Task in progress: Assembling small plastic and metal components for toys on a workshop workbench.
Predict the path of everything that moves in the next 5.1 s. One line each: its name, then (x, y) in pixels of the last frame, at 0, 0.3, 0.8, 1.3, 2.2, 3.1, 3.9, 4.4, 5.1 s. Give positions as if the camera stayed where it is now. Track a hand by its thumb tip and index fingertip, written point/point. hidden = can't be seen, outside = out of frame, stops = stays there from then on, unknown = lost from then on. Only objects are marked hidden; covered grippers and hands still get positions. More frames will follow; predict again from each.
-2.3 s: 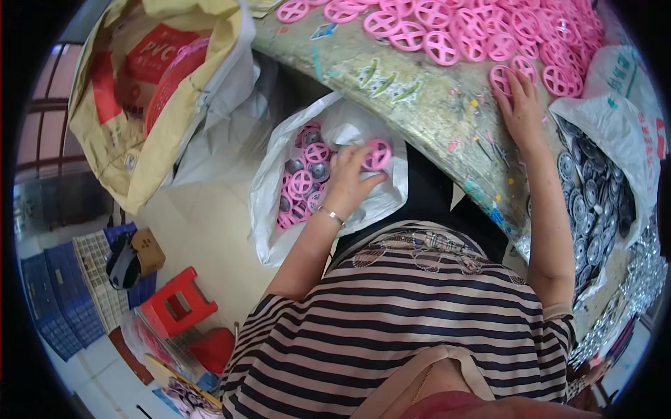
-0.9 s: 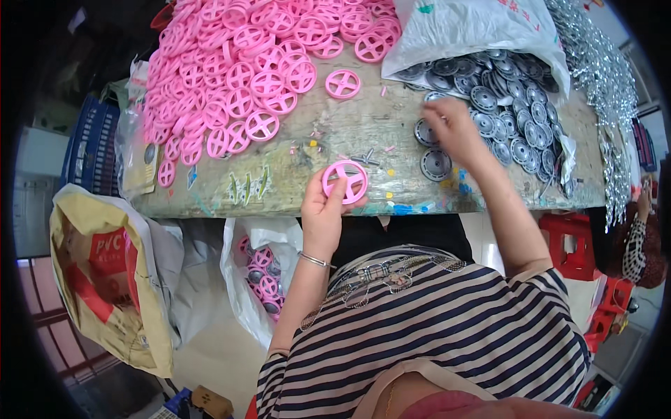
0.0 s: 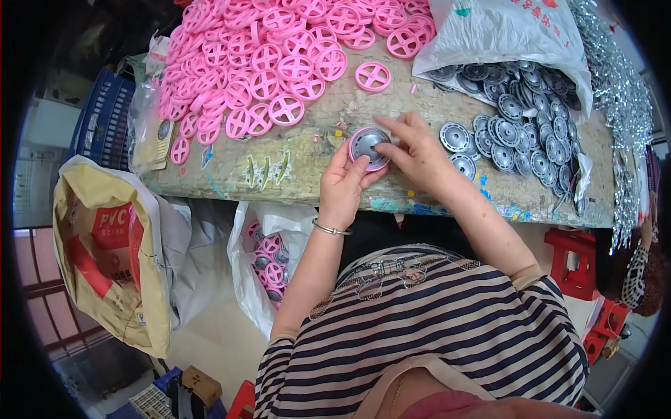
pink plastic wheel: (372, 75) (372, 75) (372, 75) (367, 77) (367, 155) (366, 152) (366, 151) (367, 149) (354, 145)
grey hubcap disc: hidden hidden hidden hidden (459, 81) (421, 86) (405, 79) (368, 149) (354, 145)
left hand: (363, 157)/(361, 134) (366, 160)/(364, 137) (356, 153)/(359, 132) (359, 155)/(358, 135) (360, 156)/(364, 145) (354, 155)/(362, 142) (355, 154)/(361, 139) (361, 157)/(363, 137) (346, 152)/(352, 132)
right hand: (382, 146)/(378, 122) (377, 152)/(373, 143) (375, 143)/(372, 138) (351, 94)/(358, 65) (461, 101)/(456, 88) (420, 97)/(435, 79) (398, 85)/(419, 67) (375, 149)/(369, 128) (356, 144)/(355, 133)

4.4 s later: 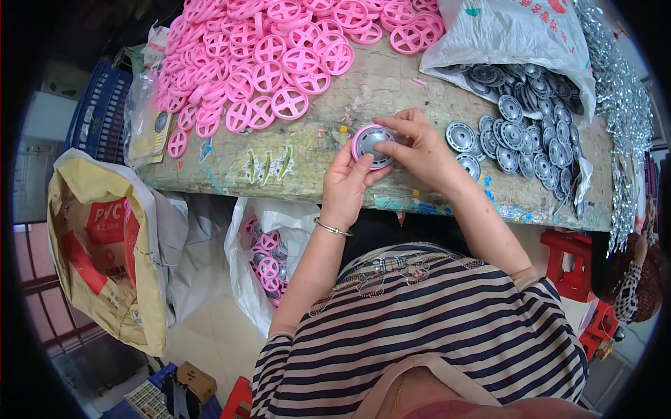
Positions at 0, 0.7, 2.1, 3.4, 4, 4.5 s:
pink plastic wheel: (373, 147) (360, 143) hidden hidden hidden hidden
grey hubcap disc: (374, 147) (360, 142) hidden hidden hidden hidden
pink plastic wheel: (407, 40) (407, 40) (407, 40) (424, 117) (431, 179) (409, 156)
pink plastic wheel: hidden hidden hidden (355, 152) (363, 139) (363, 139)
left hand: (367, 154)/(369, 134) (351, 149)/(357, 128) (249, 78)/(229, 74) (362, 137)/(335, 112) (423, 173)/(414, 143) (399, 152)/(404, 139)
right hand: (381, 147)/(376, 125) (363, 141)/(361, 130) (395, 19)/(388, 7) (426, 138)/(432, 96) (433, 198)/(448, 153) (458, 179)/(468, 147)

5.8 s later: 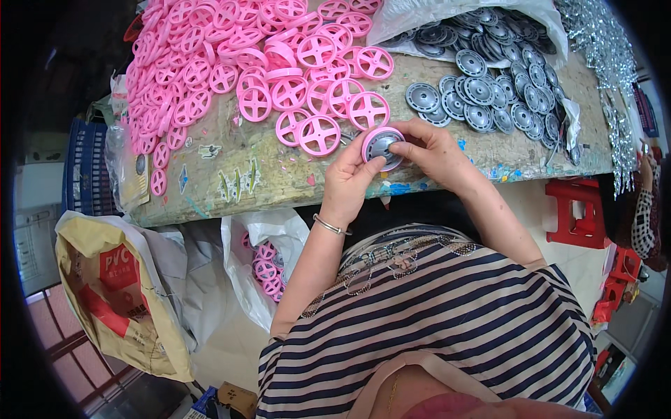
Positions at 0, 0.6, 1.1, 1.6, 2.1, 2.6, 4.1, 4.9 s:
pink plastic wheel: (384, 148) (282, 214) (271, 235) (317, 195) (250, 257) hidden hidden hidden
grey hubcap disc: (385, 149) (283, 217) (269, 239) (313, 202) (250, 259) hidden hidden hidden
pink plastic wheel: (368, 111) (368, 111) (368, 111) (368, 111) (369, 120) (360, 173) (330, 180) hidden
grey hubcap disc: (423, 97) (423, 97) (423, 97) (423, 97) (423, 97) (423, 97) (330, 181) hidden
pink plastic wheel: (346, 97) (346, 97) (346, 97) (346, 97) (346, 97) (346, 97) (346, 97) (351, 162)
left hand: (384, 162)/(373, 127) (261, 210)/(268, 197) (253, 242)/(253, 230) (295, 204)/(296, 185) (239, 262)/(235, 248) (352, 179)/(336, 150) (307, 178)/(311, 162) (343, 166)/(331, 139)
right hand: (393, 147)/(386, 130) (373, 142)/(379, 97) (367, 137)/(369, 87) (365, 134)/(373, 88) (366, 136)/(367, 89) (365, 187)/(356, 137) (371, 133)/(371, 124) (362, 183)/(350, 158)

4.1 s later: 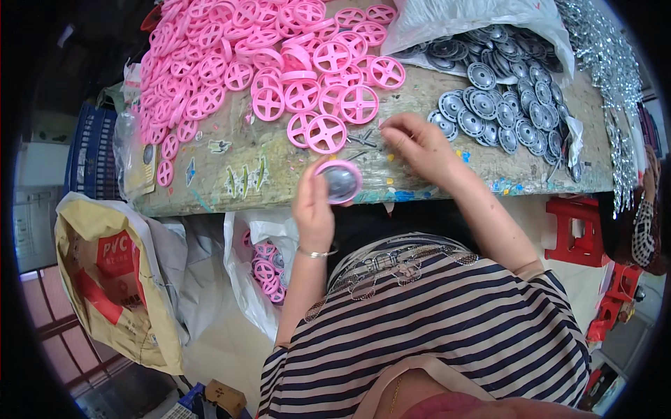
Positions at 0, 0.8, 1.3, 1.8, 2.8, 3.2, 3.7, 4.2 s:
pink plastic wheel: (359, 104) (360, 167) (363, 164) (352, 160) (362, 159) (361, 159) (366, 161) (331, 188)
grey hubcap disc: (442, 126) (442, 126) (442, 126) (416, 136) (364, 157) (361, 155) (366, 162) (331, 189)
left hand: (315, 180)/(320, 165) (352, 170)/(342, 143) (355, 164)/(353, 148) (338, 158)/(344, 146) (359, 165)/(355, 144) (345, 160)/(353, 148) (358, 168)/(355, 145) (311, 186)/(313, 171)
right hand: (381, 140)/(381, 131) (370, 186)/(359, 162) (461, 114)/(474, 84) (412, 106)/(397, 84) (378, 167)/(368, 135) (392, 164)/(370, 148) (378, 164)/(372, 138) (366, 167)/(362, 153)

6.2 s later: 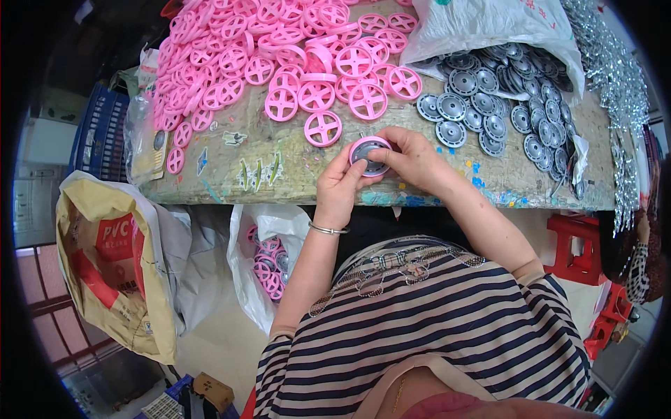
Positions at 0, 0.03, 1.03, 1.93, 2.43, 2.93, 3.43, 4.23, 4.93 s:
pink plastic wheel: (404, 83) (404, 83) (385, 169) (367, 153) (371, 159) (338, 178) hidden hidden hidden
grey hubcap disc: (430, 107) (430, 107) (430, 107) (368, 153) (371, 162) (338, 180) hidden hidden hidden
pink plastic wheel: (323, 128) (323, 128) (323, 128) (323, 128) (323, 128) (323, 128) (339, 133) (362, 153) (365, 157)
grey hubcap disc: (451, 133) (451, 133) (451, 133) (451, 133) (451, 133) (451, 133) (451, 133) (416, 116) (365, 159)
left hand: (363, 162)/(363, 139) (361, 163)/(362, 141) (378, 176)/(370, 149) (360, 162)/(359, 139) (361, 167)/(361, 143) (321, 181)/(321, 163) (261, 237)/(246, 226) (355, 157)/(359, 141) (358, 163)/(360, 142)
right hand: (372, 157)/(370, 147) (371, 158)/(369, 148) (392, 158)/(389, 142) (378, 152)/(372, 129) (374, 160)/(373, 152) (359, 153)/(358, 146) (337, 133)/(343, 128) (420, 126)/(417, 108) (372, 162)/(369, 149)

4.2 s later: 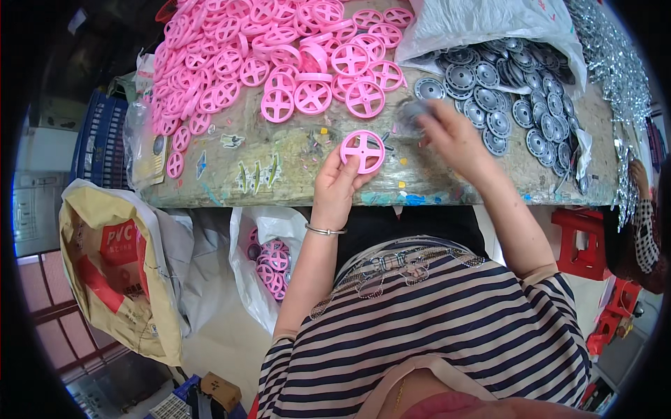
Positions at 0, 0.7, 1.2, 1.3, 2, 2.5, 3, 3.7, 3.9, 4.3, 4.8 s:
pink plastic wheel: (362, 152) (365, 155) (371, 151) (364, 159) (303, 193) hidden hidden hidden hidden hidden hidden
grey hubcap disc: (416, 113) (365, 158) (369, 153) (361, 163) (308, 194) hidden hidden hidden hidden hidden hidden
pink plastic wheel: (365, 98) (365, 98) (365, 98) (365, 98) (365, 98) (369, 85) (369, 158) (368, 152) (364, 158) (304, 198) hidden
grey hubcap disc: (429, 90) (429, 90) (429, 90) (429, 90) (429, 90) (429, 90) (431, 91) (369, 153) (364, 160) (305, 199) hidden
pink plastic wheel: (387, 75) (387, 75) (387, 75) (387, 75) (387, 75) (387, 75) (387, 75) (387, 75) (387, 75) (387, 75) (401, 87)
left hand: (354, 155)/(358, 139) (358, 162)/(360, 140) (360, 165)/(343, 132) (362, 169)/(343, 130) (300, 192)/(298, 177) (281, 222)/(258, 205) (352, 147)/(356, 139) (363, 163)/(362, 140) (356, 161)/(359, 142) (285, 201)/(285, 187) (269, 226)/(266, 214)
right hand: (421, 123)/(418, 105) (372, 160)/(369, 147) (371, 144)/(366, 137) (367, 157)/(362, 148) (369, 138)/(373, 102) (371, 101)/(378, 82) (426, 98)/(434, 74) (374, 154)/(370, 130) (365, 162)/(365, 146) (383, 137)/(378, 129) (405, 89)/(410, 88)

